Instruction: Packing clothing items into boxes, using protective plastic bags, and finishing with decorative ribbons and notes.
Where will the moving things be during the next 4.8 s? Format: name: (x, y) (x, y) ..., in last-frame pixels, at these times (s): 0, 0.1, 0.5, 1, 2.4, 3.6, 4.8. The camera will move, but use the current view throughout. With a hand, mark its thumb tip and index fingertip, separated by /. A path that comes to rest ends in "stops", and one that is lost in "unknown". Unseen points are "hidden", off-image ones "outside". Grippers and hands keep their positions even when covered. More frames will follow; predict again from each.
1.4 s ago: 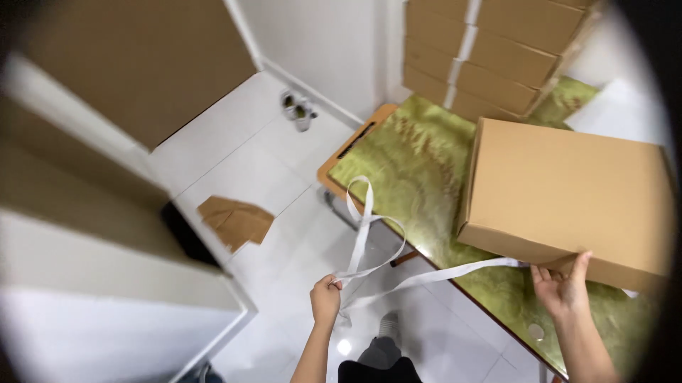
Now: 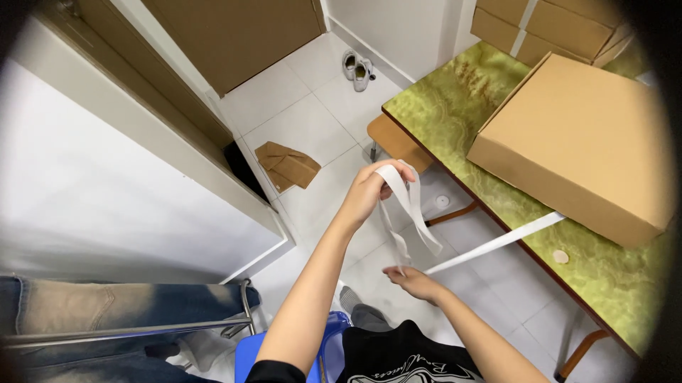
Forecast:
white satin ribbon: (405, 207) (405, 215) (341, 220) (319, 220) (390, 166) (403, 178) (390, 221)
left hand: (395, 171)/(415, 176) (388, 170)/(407, 175) (326, 184)/(343, 185) (322, 186)/(342, 187) (371, 228)/(374, 215) (417, 199)/(435, 187) (321, 180)/(331, 171)
right hand: (389, 274)/(383, 271) (376, 265)/(369, 271) (318, 298)/(313, 286) (358, 209)/(356, 212) (384, 119)/(367, 110) (401, 136)/(380, 122) (424, 246)/(412, 248)

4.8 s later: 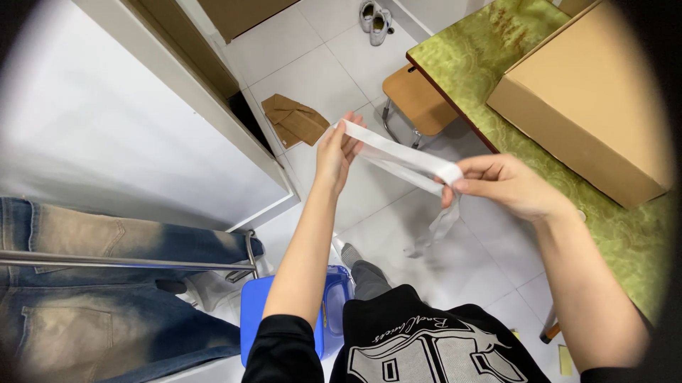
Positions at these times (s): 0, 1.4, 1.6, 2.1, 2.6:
white satin ribbon: (416, 165) (451, 127) (455, 121) (451, 120) (442, 121)
left hand: (344, 121)/(354, 113) (459, 154)/(447, 118) (447, 140)/(439, 129) (426, 152)/(423, 153) (427, 153)/(416, 125)
right hand: (455, 188)/(441, 190) (469, 89)/(442, 68) (465, 89)/(446, 58) (464, 76)/(451, 46) (447, 85)/(429, 55)

